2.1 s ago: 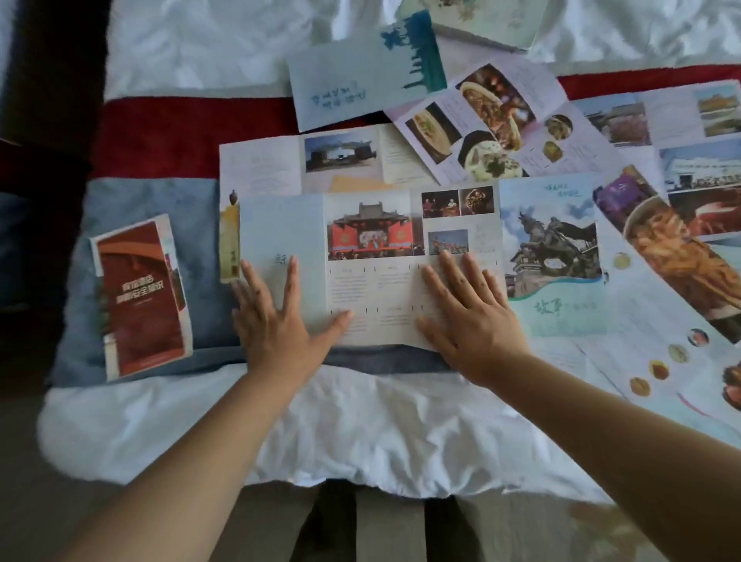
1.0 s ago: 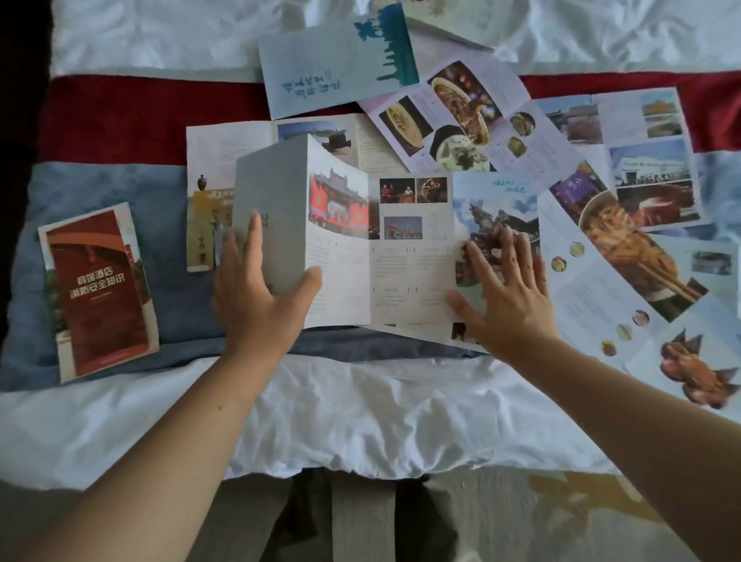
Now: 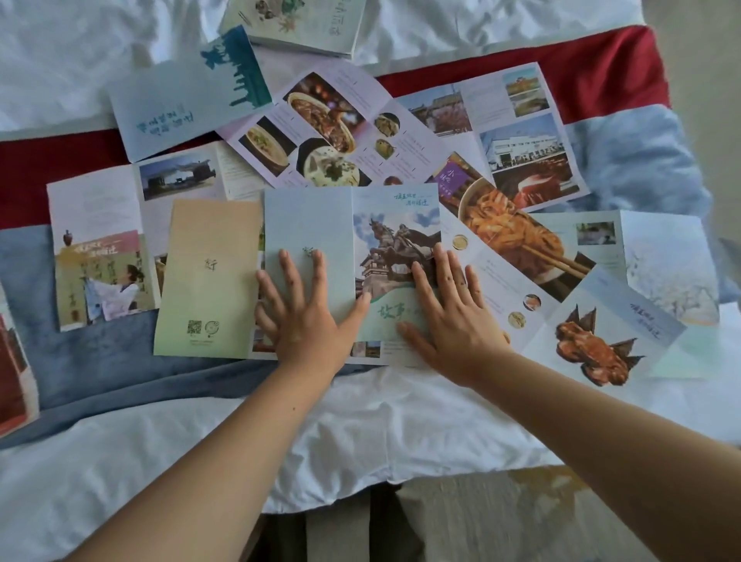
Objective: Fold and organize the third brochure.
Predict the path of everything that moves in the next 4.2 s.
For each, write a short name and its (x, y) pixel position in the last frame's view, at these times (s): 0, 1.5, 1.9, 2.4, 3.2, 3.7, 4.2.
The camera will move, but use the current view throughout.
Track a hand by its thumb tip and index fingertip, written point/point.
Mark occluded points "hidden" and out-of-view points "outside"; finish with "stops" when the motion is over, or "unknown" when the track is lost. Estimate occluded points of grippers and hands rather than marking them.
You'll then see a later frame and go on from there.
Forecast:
blue brochure with horse statue cover: (353, 257) (161, 289) (148, 303) outside outside outside outside
left hand: (367, 293)/(315, 249) (177, 356)/(154, 301) (127, 355)/(117, 315) outside outside outside outside
right hand: (402, 318)/(419, 259) (190, 352)/(189, 305) (198, 366)/(175, 317) (68, 371)/(37, 304) outside outside (1, 372)/(8, 323)

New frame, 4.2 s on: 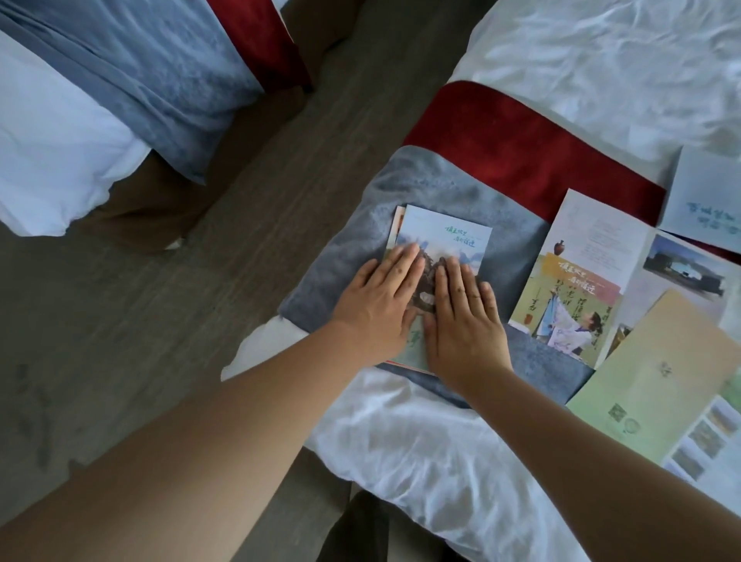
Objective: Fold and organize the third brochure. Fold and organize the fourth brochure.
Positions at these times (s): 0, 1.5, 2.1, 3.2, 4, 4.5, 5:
blue brochure with horse statue cover: (434, 290) (402, 288) stops
green and tan brochure with blossom cover: (671, 388) (651, 412) (676, 453) outside stops
left hand: (415, 303)/(417, 252) (669, 431)/(674, 367) (658, 458)/(633, 377) (686, 373)/(688, 323) (635, 425)/(594, 346) (646, 435)/(579, 350) outside/(738, 402)
right hand: (429, 310)/(447, 270) (714, 464)/outside outside outside outside outside outside

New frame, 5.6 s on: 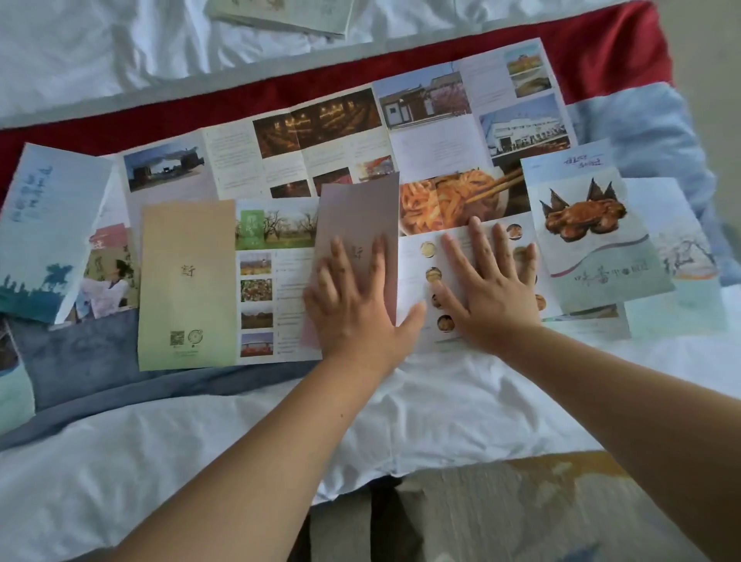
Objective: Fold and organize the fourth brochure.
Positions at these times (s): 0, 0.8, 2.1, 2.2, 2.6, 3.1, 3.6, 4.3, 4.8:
purple food brochure with crab cover: (480, 249) (371, 272) (364, 262) (373, 258) (379, 263) (378, 265) (341, 248) (186, 254) (214, 287)
left hand: (421, 300)/(375, 236) (301, 300)/(253, 253) (357, 256)/(325, 198) (385, 252)/(351, 202) (391, 297)/(363, 239) (370, 311)/(331, 252) (347, 285)/(313, 229) (165, 282)/(147, 237) (201, 324)/(178, 273)
right hand: (437, 281)/(449, 234) (384, 310)/(385, 260) (405, 288)/(412, 236) (419, 290)/(420, 242) (428, 290)/(440, 241) (391, 279)/(432, 235) (355, 260)/(366, 218) (182, 282)/(184, 229) (217, 303)/(214, 258)

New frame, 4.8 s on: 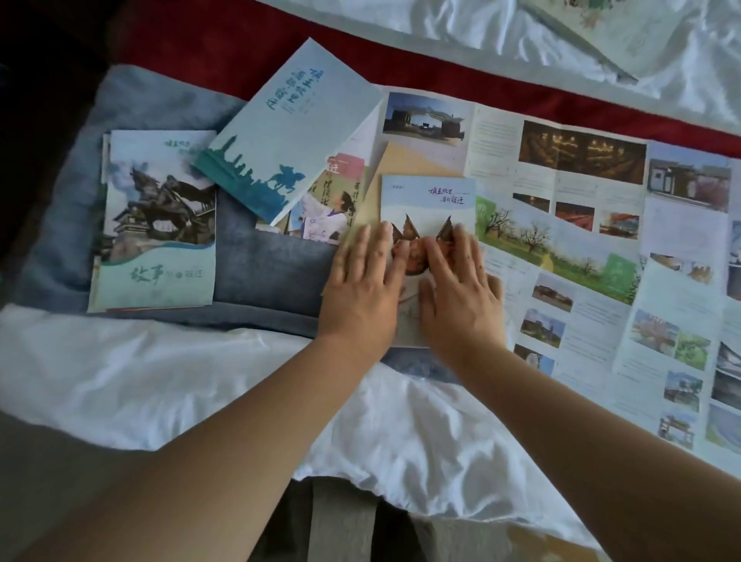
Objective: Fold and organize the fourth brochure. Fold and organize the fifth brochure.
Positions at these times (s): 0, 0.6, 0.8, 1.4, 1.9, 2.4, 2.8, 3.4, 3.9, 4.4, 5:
purple food brochure with crab cover: (423, 261) (406, 265) (374, 281) (124, 222) (147, 215) (146, 215) (190, 237) stops
green and tan brochure with blossom cover: (591, 313) (591, 313) (591, 313) (591, 313) (591, 313) (591, 313) (591, 313) (591, 313) (566, 324) (551, 310) (582, 321)
left hand: (391, 289)/(399, 232) (382, 281)/(402, 250) (328, 263)/(340, 226) (113, 214)/(104, 175) (147, 221)/(139, 186) (145, 228)/(142, 186) (162, 231)/(147, 189) (171, 209)/(148, 195) (388, 265)/(386, 211) (479, 314)/(428, 226) (581, 347)/(571, 258)
right hand: (426, 279)/(436, 234) (415, 276)/(443, 210) (408, 270)/(420, 205) (140, 246)/(167, 171) (150, 224)/(192, 176) (169, 233)/(185, 188) (183, 237)/(198, 195) (201, 234)/(192, 186) (461, 276)/(490, 237) (636, 361)/(673, 328) (648, 377)/(674, 331)

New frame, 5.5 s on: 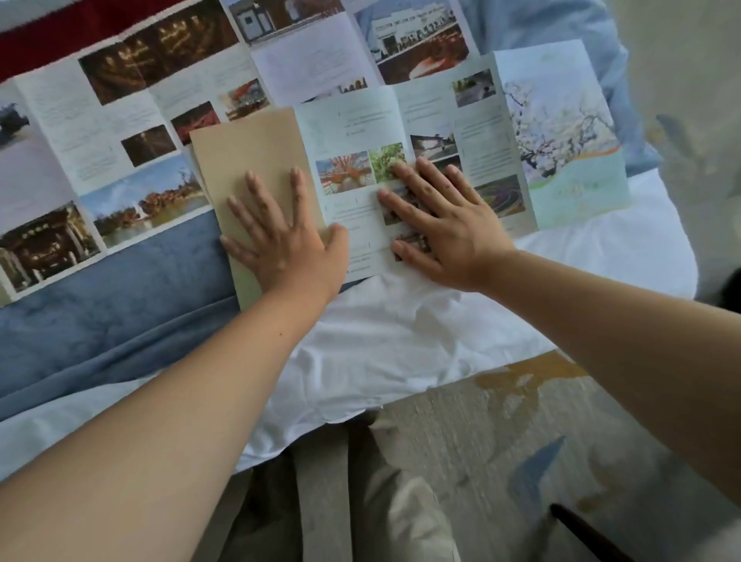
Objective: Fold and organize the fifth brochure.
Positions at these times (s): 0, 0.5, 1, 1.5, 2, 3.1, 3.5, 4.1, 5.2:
green and tan brochure with blossom cover: (417, 180) (358, 187) (111, 265) (31, 292) (144, 240) (235, 226) (37, 230) (13, 285) outside
left hand: (335, 224)/(292, 170) (278, 249)/(241, 198) (101, 328)/(43, 279) (43, 331)/outside (167, 271)/(107, 201) (283, 233)/(209, 185) (96, 240)/(89, 179) (77, 305)/(43, 259) outside
right hand: (397, 236)/(388, 184) (401, 231)/(405, 167) (245, 280)/(235, 217) (215, 286)/(205, 226) (254, 256)/(250, 204) (291, 240)/(317, 185) (169, 256)/(150, 196) (103, 307)/(99, 248) (46, 336)/(19, 280)

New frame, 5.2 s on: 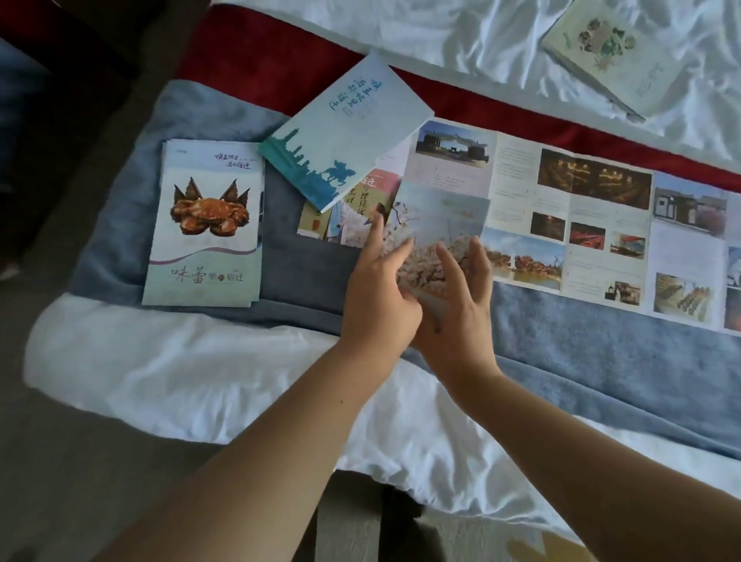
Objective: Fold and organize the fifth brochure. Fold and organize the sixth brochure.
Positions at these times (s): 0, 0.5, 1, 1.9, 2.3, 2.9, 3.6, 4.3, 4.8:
green and tan brochure with blossom cover: (431, 255) (209, 212) (211, 207) (211, 226) stops
long lilac brochure with building and theater photos: (567, 222) (567, 222) (567, 222) (567, 222) (545, 224) (556, 277) (545, 311) (545, 307) (569, 318)
light blue sleeve with teal skyline: (345, 131) (345, 131) (345, 131) (345, 131) (345, 131) (435, 101) stops
left hand: (402, 280)/(409, 229) (208, 250)/(203, 204) (214, 230)/(200, 181) (212, 240)/(205, 208) (239, 249)/(240, 207) (436, 219)/(425, 179) (436, 298)/(381, 239) (404, 255)/(384, 193) (528, 329)/(505, 282)
right hand: (412, 300)/(434, 255) (219, 257)/(217, 200) (224, 227)/(230, 178) (215, 236)/(230, 198) (357, 251)/(351, 198) (480, 324)/(488, 276) (644, 328)/(670, 296) (636, 329)/(664, 297) (633, 329)/(662, 299)

